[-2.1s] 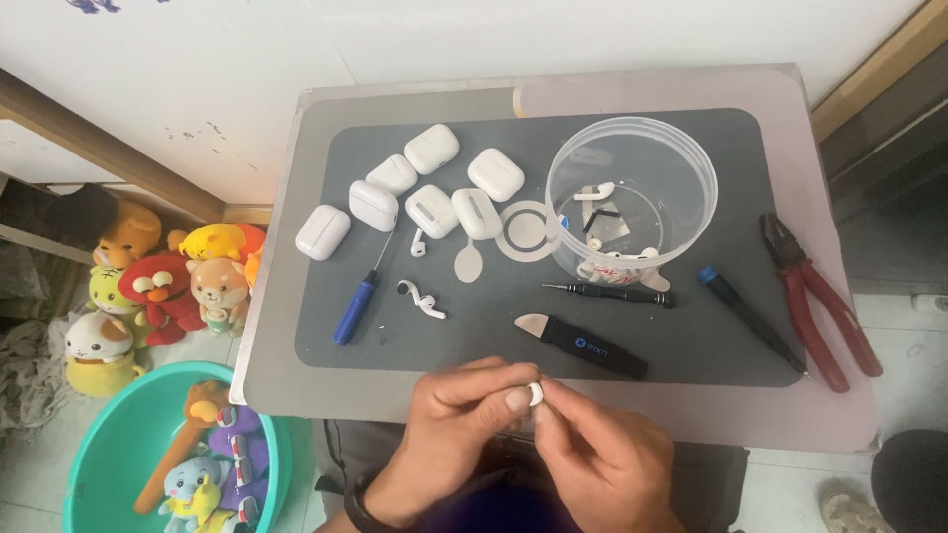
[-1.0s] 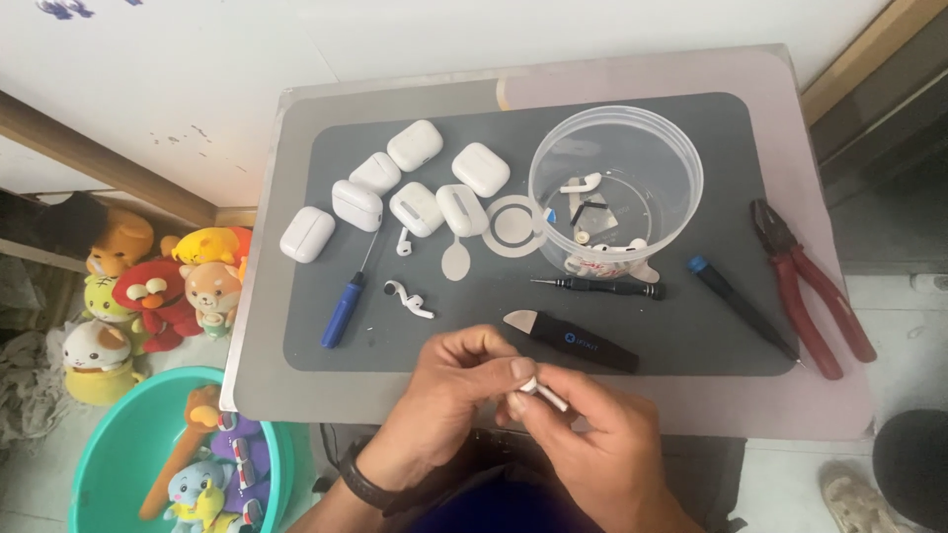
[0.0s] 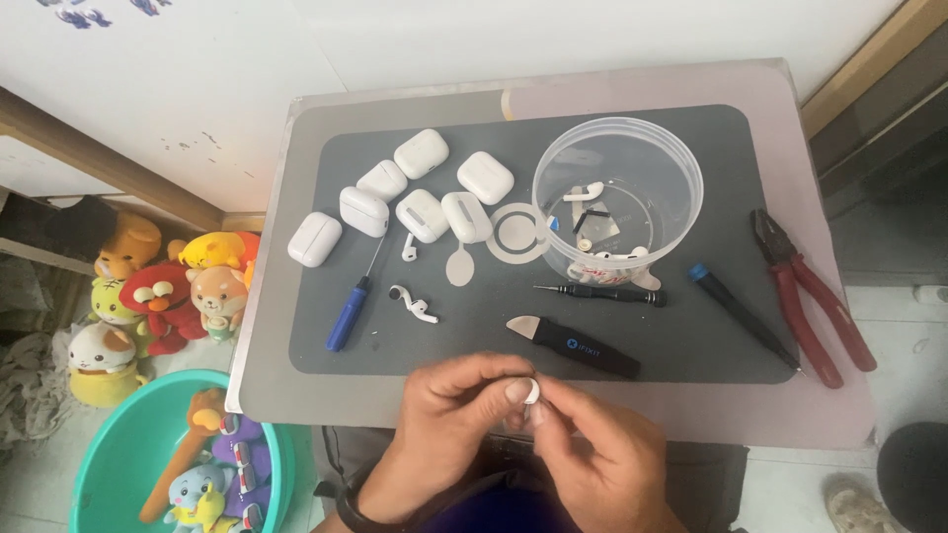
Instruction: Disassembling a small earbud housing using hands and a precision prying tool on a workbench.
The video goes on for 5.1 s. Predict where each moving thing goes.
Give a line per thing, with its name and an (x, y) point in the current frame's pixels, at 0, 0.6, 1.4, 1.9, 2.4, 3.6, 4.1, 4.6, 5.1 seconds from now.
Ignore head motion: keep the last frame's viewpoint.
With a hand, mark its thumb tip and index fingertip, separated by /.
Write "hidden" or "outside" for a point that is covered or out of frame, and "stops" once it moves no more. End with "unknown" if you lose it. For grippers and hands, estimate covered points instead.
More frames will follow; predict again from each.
white long-stem earbud: (532, 394) (538, 424) (537, 413) (529, 408) (527, 403) (526, 412) (531, 404) (537, 410) (533, 391)
left hand: (526, 390)/(534, 380) (519, 410)/(527, 414) (531, 418)/(530, 391) (528, 425)/(521, 398) (526, 419)/(523, 388) (513, 418)/(520, 387) (510, 409)/(524, 378) (523, 412)/(532, 381) (527, 388)/(535, 375)
right hand: (541, 405)/(532, 384) (520, 423)/(534, 410) (528, 409)/(538, 390) (537, 430)/(529, 413) (537, 421)/(524, 402) (532, 412)/(523, 387) (536, 401)/(525, 393) (543, 397)/(525, 406) (546, 395)/(545, 374)

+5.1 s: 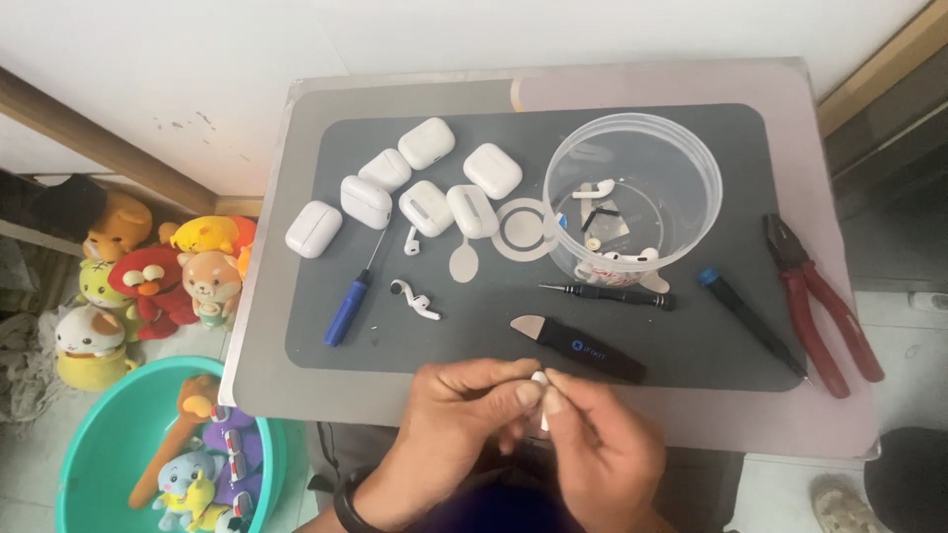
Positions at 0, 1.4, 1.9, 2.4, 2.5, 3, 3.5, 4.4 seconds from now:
white long-stem earbud: (541, 394) (550, 406) (550, 402) (554, 416) (557, 417) (551, 439) (551, 436) (553, 428)
left hand: (535, 390)/(543, 377) (531, 399)/(544, 373) (543, 409)/(543, 382) (547, 422)/(556, 392) (545, 424)/(552, 391) (541, 447)/(549, 422) (542, 433)/(564, 425) (555, 439)/(538, 415)
right hand: (554, 398)/(553, 377) (549, 382)/(533, 396) (560, 401)/(545, 391) (564, 411)/(548, 400) (565, 413)/(552, 403) (562, 425)/(542, 427) (561, 424)/(540, 435) (560, 444)/(549, 409)

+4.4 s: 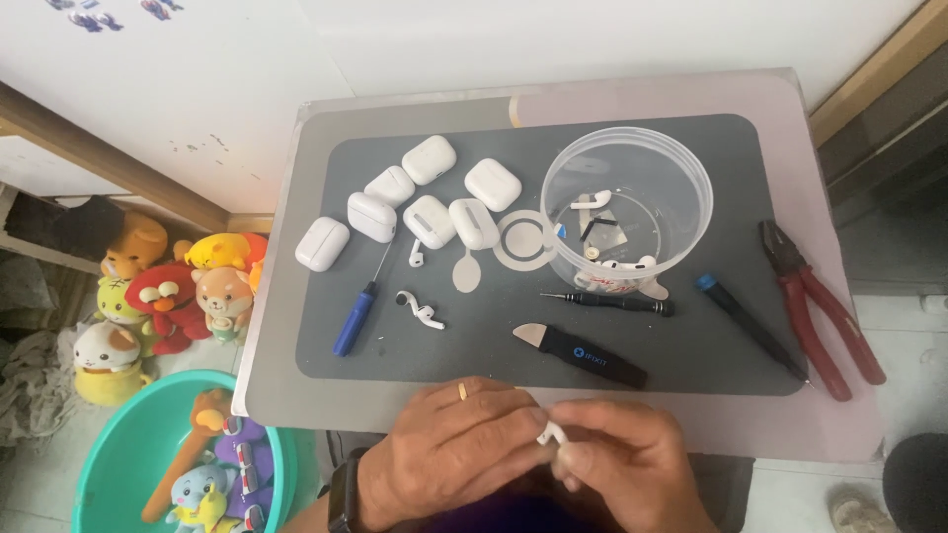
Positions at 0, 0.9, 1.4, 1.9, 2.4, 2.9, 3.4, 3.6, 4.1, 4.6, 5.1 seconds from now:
white long-stem earbud: (552, 435) (553, 406) (543, 383) (511, 374) (522, 376) (583, 404) (413, 319) (390, 314) stops
left hand: (552, 445)/(535, 421) (557, 410)/(562, 395) (541, 399)/(547, 367) (505, 373)/(514, 355) (515, 382)/(511, 366) (575, 417)/(574, 403) (420, 334)/(413, 314) (442, 316)/(444, 293) (602, 214)/(593, 222) (605, 206)/(597, 219) (586, 228)/(583, 236)
right hand: (561, 453)/(550, 417) (563, 416)/(530, 401) (546, 412)/(559, 368) (568, 432)/(568, 426) (620, 449)/(607, 492) (665, 391)/(684, 373) (636, 390)/(645, 371) (645, 397)/(652, 370) (640, 379)/(640, 354) (648, 367)/(647, 343) (658, 363)/(653, 342)

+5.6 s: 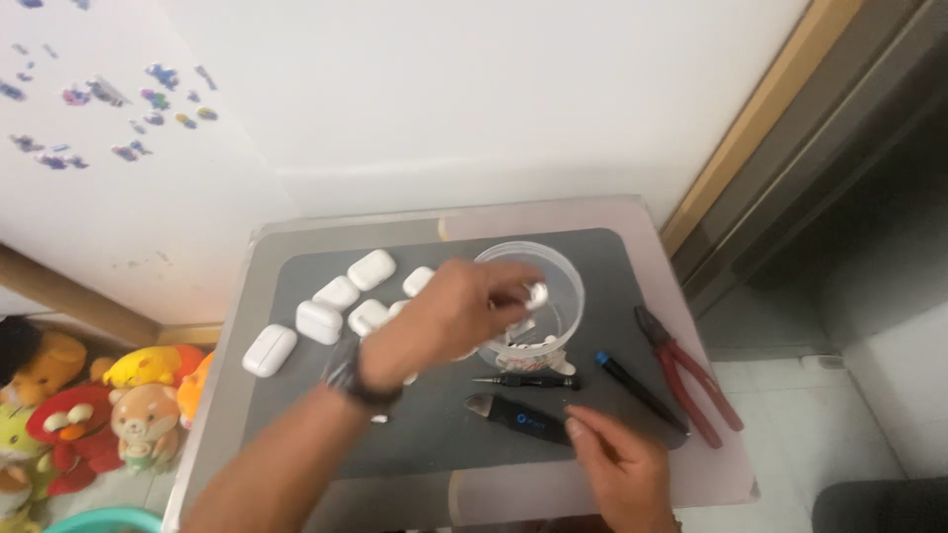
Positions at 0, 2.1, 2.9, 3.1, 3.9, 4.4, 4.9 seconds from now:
white short-stem earbud: (535, 296) (427, 399) (420, 424) (426, 427) (427, 433) (411, 424) (408, 425)
black pry tool with metal blade: (521, 419) (521, 419) (521, 419) (521, 419) (521, 419) (479, 420) (498, 421)
left hand: (523, 316)/(540, 286) (423, 422)/(419, 378) (425, 448)/(433, 412) (434, 446)/(442, 417) (434, 446)/(440, 434) (421, 434)/(432, 437) (416, 436)/(429, 431)
right hand: (578, 430)/(574, 409) (769, 476)/(743, 443) (445, 440)/(442, 416) (453, 444)/(452, 418) (455, 443)/(443, 425) (517, 439)/(515, 421) (551, 438)/(554, 418)

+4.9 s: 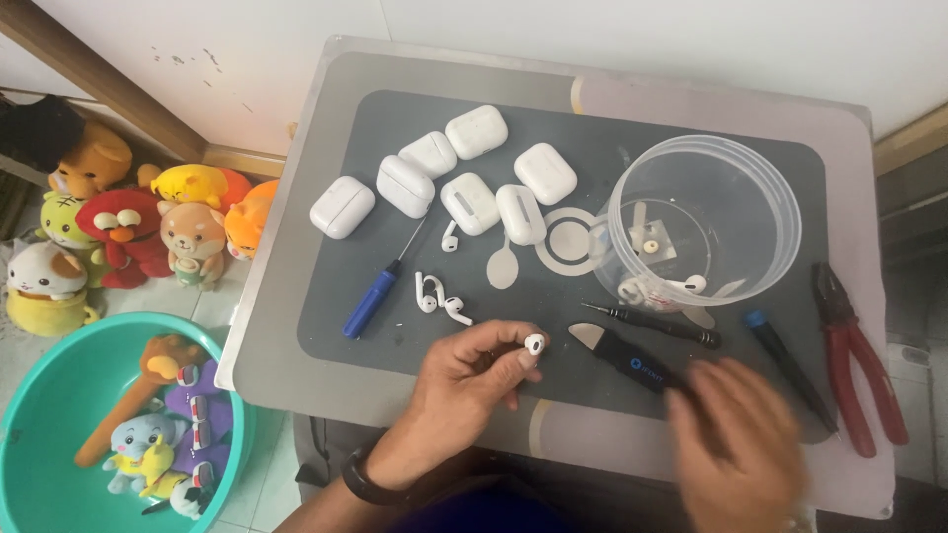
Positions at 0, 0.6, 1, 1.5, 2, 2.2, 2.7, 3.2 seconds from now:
white short-stem earbud: (535, 343) (546, 365) (550, 362) (546, 353) (548, 346) (551, 347) (552, 358) (540, 316)
black pry tool with metal blade: (634, 363) (634, 363) (634, 363) (634, 363) (631, 352) (629, 360) (618, 390) (590, 389)
left hand: (531, 352)/(545, 349) (545, 369)/(552, 360) (546, 368)/(552, 351) (542, 363)/(549, 360) (538, 354)/(551, 336) (535, 352)/(550, 361) (537, 366)/(532, 378) (531, 376)/(546, 345)
right hand: (678, 390)/(693, 371) (775, 398)/(803, 375) (777, 390)/(789, 367) (762, 382)/(793, 365) (652, 392)/(633, 335) (619, 408)/(610, 331) (612, 413)/(622, 350) (588, 414)/(600, 363)

